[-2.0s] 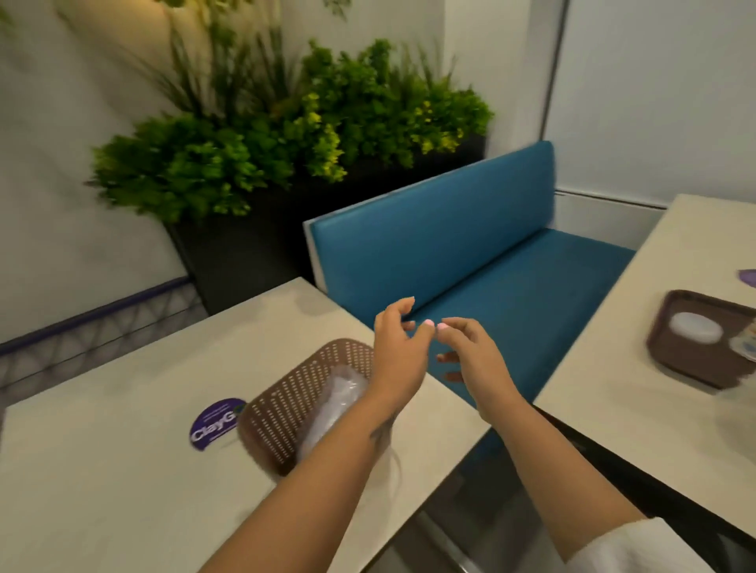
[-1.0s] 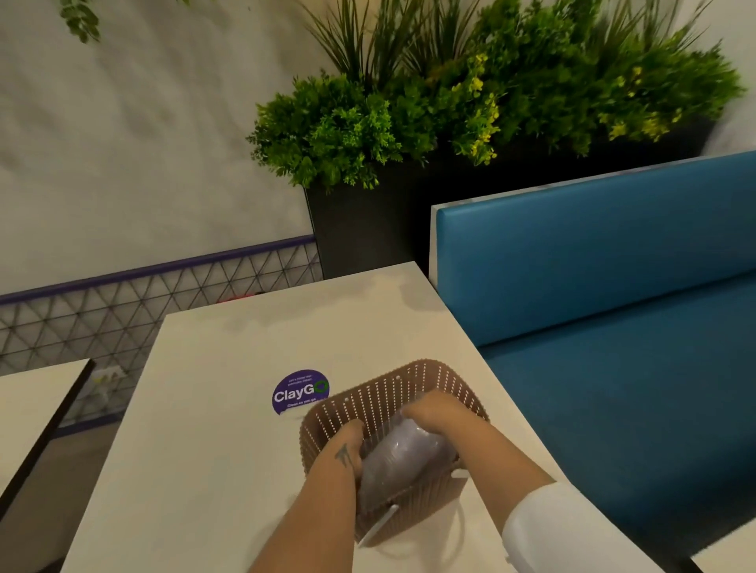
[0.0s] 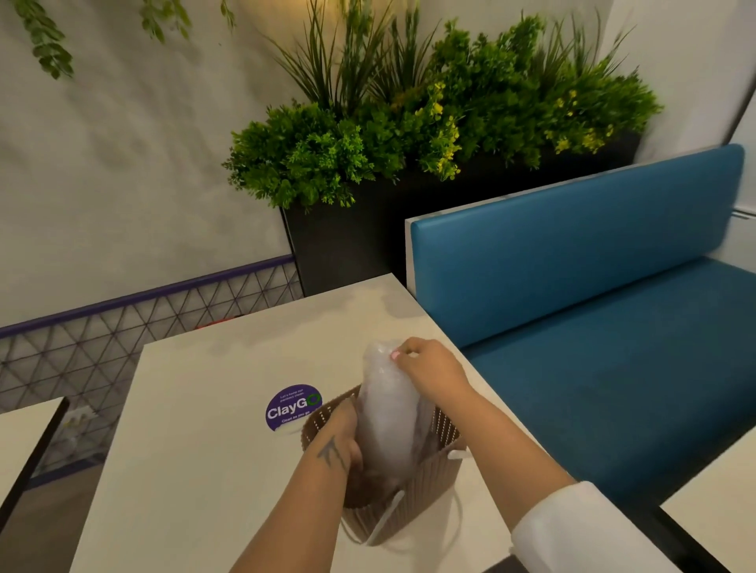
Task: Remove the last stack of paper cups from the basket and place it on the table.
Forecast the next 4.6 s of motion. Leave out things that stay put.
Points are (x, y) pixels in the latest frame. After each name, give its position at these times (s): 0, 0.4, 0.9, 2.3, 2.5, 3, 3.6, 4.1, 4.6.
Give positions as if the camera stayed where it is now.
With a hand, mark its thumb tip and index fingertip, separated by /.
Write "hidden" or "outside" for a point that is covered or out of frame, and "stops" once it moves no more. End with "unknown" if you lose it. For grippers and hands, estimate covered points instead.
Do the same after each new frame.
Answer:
bagged stack of translucent plastic lids: (391, 410) (404, 368) (559, 376) outside outside outside outside outside outside
left hand: (371, 392)/(387, 408) (357, 352)/(399, 385) (538, 359)/(549, 370) outside outside outside outside outside outside
right hand: (397, 352)/(392, 357) (418, 309)/(418, 286) (587, 323)/(569, 276) outside outside outside outside outside outside

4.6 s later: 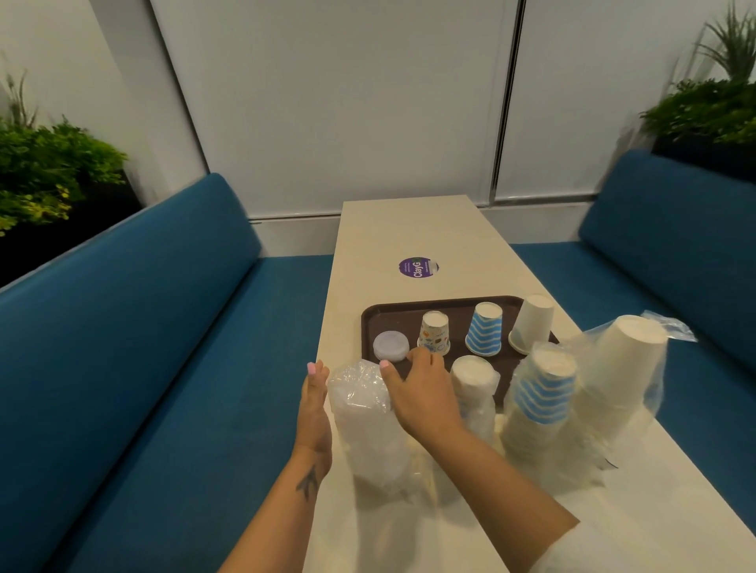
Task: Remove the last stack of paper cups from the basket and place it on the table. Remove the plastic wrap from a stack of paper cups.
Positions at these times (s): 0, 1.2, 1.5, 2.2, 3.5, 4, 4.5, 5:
tall stack of white paper cups: (614, 378) (614, 378) (614, 378) (638, 382) (663, 403) (667, 404) (678, 407) (687, 405)
clear plastic wrap with a label: (621, 389) (621, 389) (621, 389) (651, 401) (669, 407) (661, 392) (667, 389) (674, 384)
left hand: (314, 366)/(326, 356) (450, 314)/(441, 275) (589, 349)/(582, 302) (650, 388)/(617, 330) (612, 352)/(617, 366) (648, 365)/(647, 370) (632, 371)/(629, 354) (667, 370)/(670, 352)
right hand: (386, 358)/(408, 351) (585, 287)/(598, 265) (737, 294)/(741, 272) (612, 348)/(618, 307) (734, 321)/(658, 346) (677, 346)/(667, 349) (684, 346)/(699, 337) (681, 338)/(664, 303)

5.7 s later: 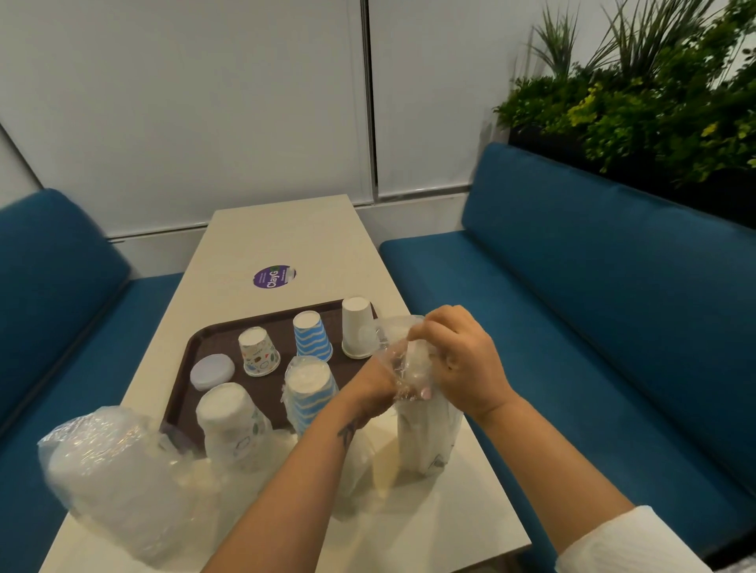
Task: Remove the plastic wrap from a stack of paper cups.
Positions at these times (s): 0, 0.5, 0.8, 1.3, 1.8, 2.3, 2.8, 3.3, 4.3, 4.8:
tall stack of white paper cups: (426, 411) (432, 402) (433, 396) (424, 390) (417, 387) (415, 388) stops
clear plastic wrap with a label: (419, 390) (456, 423) (467, 481) (485, 518) (499, 552) (519, 483) (505, 445) (481, 491) (347, 426) (379, 532)
left hand: (428, 382)/(433, 356) (449, 416)/(435, 361) (443, 461)/(407, 381) (446, 456)/(390, 379) (437, 447)/(385, 376) (418, 436)/(369, 413) (471, 431)/(483, 445) (413, 447)/(453, 451) (269, 363)/(272, 382) (331, 371)/(333, 396)
right hand: (422, 336)/(413, 334) (489, 362)/(501, 398) (459, 428)/(470, 437) (464, 501)/(467, 492) (499, 556)/(502, 547) (486, 407)/(504, 428) (507, 354)/(507, 357) (525, 396)/(508, 389) (411, 508)/(411, 455) (340, 405)/(353, 380)

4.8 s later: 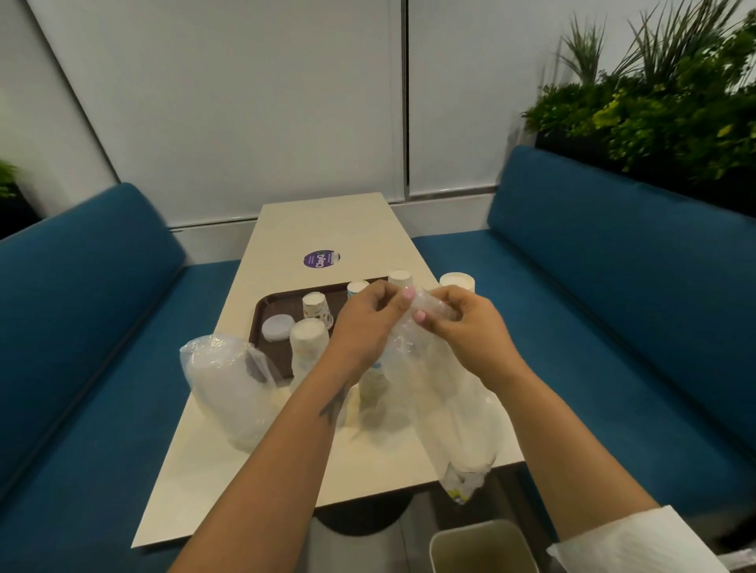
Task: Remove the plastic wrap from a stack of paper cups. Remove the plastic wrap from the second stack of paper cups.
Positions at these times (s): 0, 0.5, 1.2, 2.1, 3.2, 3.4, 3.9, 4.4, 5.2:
clear plastic wrap with a label: (439, 390) (405, 387) (371, 422) outside outside outside outside outside outside
left hand: (410, 281)/(409, 301) (361, 300)/(370, 315) (412, 401)/(371, 330) outside outside outside outside outside outside
right hand: (413, 309)/(419, 297) (443, 293)/(455, 286) (387, 300)/(397, 302) outside outside outside outside outside outside

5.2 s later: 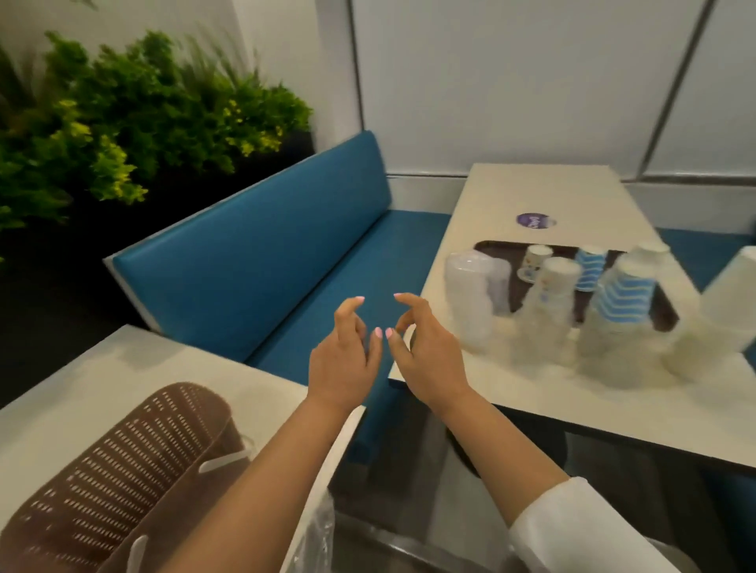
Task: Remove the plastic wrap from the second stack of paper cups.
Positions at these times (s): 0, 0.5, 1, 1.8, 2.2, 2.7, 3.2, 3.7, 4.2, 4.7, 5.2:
tall stack of blue striped paper cups: (622, 307) (622, 307) (618, 304) (615, 321) (626, 333) (630, 335) (628, 335) (620, 351) (626, 349) (640, 339) (647, 340)
plain clear plastic wrap: (618, 325) (618, 325) (604, 321) (604, 337) (614, 345) (617, 347) (614, 343) (606, 356) (612, 354) (625, 341) (632, 334)
left hand: (376, 328)/(363, 301) (574, 299)/(559, 263) (608, 310)/(611, 270) (660, 333)/(632, 293) (669, 329)/(642, 299) (688, 334)/(638, 291) (674, 336)/(648, 313) (652, 393)/(609, 340) (655, 373)/(623, 338) (695, 329)/(664, 309) (702, 306)/(672, 290)
right hand: (387, 327)/(394, 296) (594, 287)/(607, 255) (629, 286)/(653, 243) (631, 302)/(643, 280) (646, 291)/(660, 295) (654, 289)/(650, 283) (648, 275)/(652, 278) (638, 299)/(644, 287) (658, 279)/(667, 285) (651, 287)/(657, 275) (668, 270)/(671, 256)

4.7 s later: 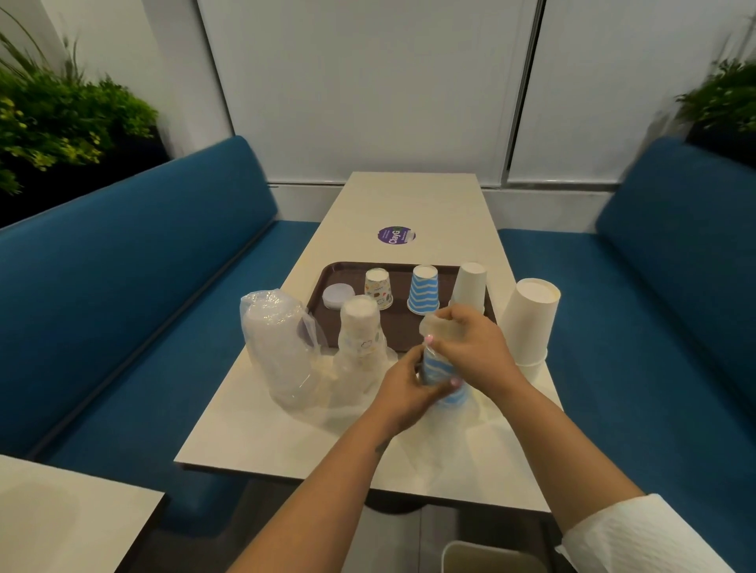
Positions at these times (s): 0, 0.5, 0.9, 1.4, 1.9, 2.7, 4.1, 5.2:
tall stack of blue striped paper cups: (443, 378) (447, 379) (451, 382) (441, 377) (439, 378) (433, 379) (433, 368) (434, 358)
plain clear plastic wrap: (443, 373) (448, 365) (455, 360) (451, 343) (450, 331) (433, 324) (449, 313) (459, 251)
left hand: (465, 378)/(447, 352) (470, 352)/(452, 331) (447, 334)/(459, 329) (436, 318)/(447, 316) (442, 303)/(450, 302) (452, 365)/(451, 337) (458, 409)/(429, 350) (446, 403)/(426, 356)
right hand: (427, 333)/(432, 319) (441, 312)/(441, 298) (438, 323)/(456, 332) (432, 323)/(441, 334) (421, 381)/(425, 334) (413, 342)/(420, 324) (446, 303)/(454, 298) (461, 224)/(467, 221)

